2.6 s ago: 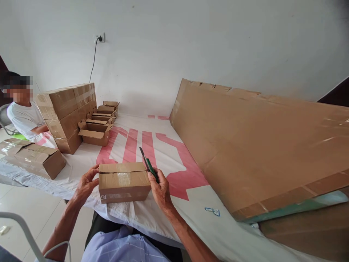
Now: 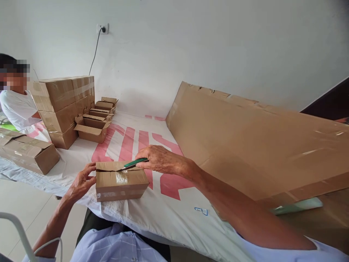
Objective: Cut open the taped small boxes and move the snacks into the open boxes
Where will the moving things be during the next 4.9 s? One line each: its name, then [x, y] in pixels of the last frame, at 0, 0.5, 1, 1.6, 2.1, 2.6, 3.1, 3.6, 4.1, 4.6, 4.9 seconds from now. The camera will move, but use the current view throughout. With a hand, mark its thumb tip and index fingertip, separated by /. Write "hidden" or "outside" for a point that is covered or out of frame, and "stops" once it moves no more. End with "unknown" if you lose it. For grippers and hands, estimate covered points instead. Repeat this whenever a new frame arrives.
small cardboard box: [121, 181] [121, 180] [123, 180] [121, 176] [121, 176] [115, 173] [119, 170] [116, 169] [116, 169] [117, 175] [117, 176]
green utility knife: [133, 163] [170, 153] [177, 182] stops
yellow snack box: hidden hidden [129, 166] [129, 166] [129, 166] [129, 166] [129, 166] [129, 166] [122, 164] [126, 159] [130, 156]
left hand: [99, 176]/[104, 169] [99, 175]/[103, 166] [101, 190]/[102, 161] [99, 189]/[101, 154] [100, 190]/[104, 156] [93, 183]/[103, 151] [105, 170]/[108, 166] [89, 159]/[91, 162] [88, 165]/[91, 165] [96, 169]/[97, 162] [107, 165]/[107, 150]
right hand: [131, 165]/[136, 171] [174, 161]/[169, 160] [147, 174]/[143, 159] [136, 187]/[133, 155] [137, 185]/[131, 154] [123, 174]/[127, 152] [145, 160]/[138, 149] [139, 163]/[135, 167] [128, 169]/[126, 165] [128, 158]/[126, 154] [129, 150]/[126, 146]

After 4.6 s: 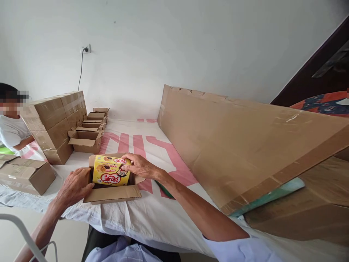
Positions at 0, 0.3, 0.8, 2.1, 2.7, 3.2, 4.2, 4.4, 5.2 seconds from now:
yellow snack box: [112, 171] [113, 168] [106, 145] [108, 151] stops
left hand: [92, 183]/[93, 175] [101, 177]/[101, 162] [105, 163]/[102, 146] [100, 159]/[99, 155] [100, 159]/[99, 155] [100, 159]/[99, 156] [100, 159]/[100, 155] stops
right hand: [123, 168]/[121, 163] [121, 160]/[119, 156] [118, 154]/[115, 154] [118, 155]/[114, 149] stops

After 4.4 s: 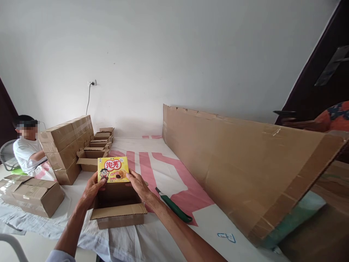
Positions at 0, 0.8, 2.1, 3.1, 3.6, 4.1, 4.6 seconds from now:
small cardboard box: [119, 207] [119, 207] [148, 203] [153, 201] [128, 163] [101, 174] [93, 169]
yellow snack box: [113, 170] [114, 170] [102, 149] [99, 168] [95, 169] hidden hidden
left hand: [107, 178]/[107, 173] [107, 179]/[107, 171] [96, 152]/[94, 143] [94, 169]/[92, 163] [95, 169]/[92, 165] [90, 156]/[87, 156] [96, 181]/[97, 177]
right hand: [124, 173]/[120, 167] [125, 173]/[121, 168] [129, 169]/[124, 158] [151, 173]/[150, 174] [131, 147]/[133, 148] [104, 160]/[102, 159] [105, 155]/[102, 152]

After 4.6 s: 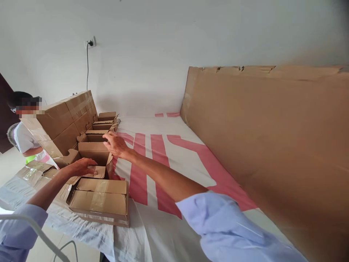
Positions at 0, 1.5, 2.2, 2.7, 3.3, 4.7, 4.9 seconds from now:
small cardboard box: [92, 160] [96, 147] [95, 152] stops
green utility knife: [198, 210] [198, 210] [185, 198] [179, 204] [166, 196] hidden [140, 198]
small cardboard box: [100, 199] [141, 204] [140, 204] [141, 207] [139, 210] stops
left hand: [97, 173]/[98, 167] [102, 159]/[107, 152] [113, 192]/[112, 187] [112, 196]/[111, 192] [109, 206]/[108, 200] [114, 214]/[119, 200] [114, 213]/[119, 199]
right hand: [105, 143]/[102, 139] [170, 231]/[170, 183] [181, 207]/[177, 197] [176, 194]/[172, 194] [162, 192]/[159, 192] unknown

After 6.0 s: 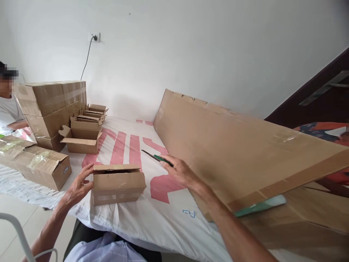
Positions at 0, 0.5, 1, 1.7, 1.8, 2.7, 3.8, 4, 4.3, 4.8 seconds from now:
green utility knife: [158, 158] [160, 192] stops
small cardboard box: [117, 184] [120, 184] [112, 188] [114, 189] [114, 190] [115, 191] [118, 195] [119, 195] [118, 191] [118, 191]
red snack bag: hidden [120, 188] [120, 188] [120, 188] [120, 188] [120, 188] [127, 175] [134, 160] [126, 156] [121, 152]
left hand: [97, 181]/[99, 170] [102, 197]/[98, 160] [92, 201]/[96, 163] [91, 199]/[99, 168] [91, 198]/[99, 167] [94, 199]/[100, 167] [92, 204]/[97, 162] [96, 191]/[98, 157] [107, 158]/[107, 145] [108, 140]/[104, 133]
right hand: [159, 165]/[153, 163] [145, 172]/[141, 166] [125, 212]/[131, 171] [120, 187]/[118, 185] [121, 190]/[121, 188] [131, 182]/[132, 187] [136, 165]/[133, 169] [141, 152]/[142, 157] [132, 146]/[140, 152] [126, 158]/[121, 155]

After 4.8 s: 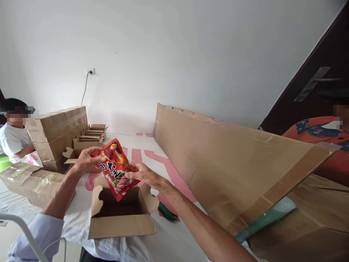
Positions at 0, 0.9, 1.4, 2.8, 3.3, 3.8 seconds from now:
red snack bag: [117, 169] [121, 166] [121, 167] [118, 153] [117, 152] [106, 170]
left hand: [107, 158]/[104, 151] [118, 179]/[118, 172] [119, 179]/[117, 172] [114, 160]/[113, 160] [109, 166]/[109, 161] [99, 175]/[95, 169]
right hand: [125, 174]/[121, 171] [125, 171]/[123, 171] [125, 172]/[123, 171] [120, 157]/[119, 156] [122, 156]/[120, 155] [114, 170]/[115, 171]

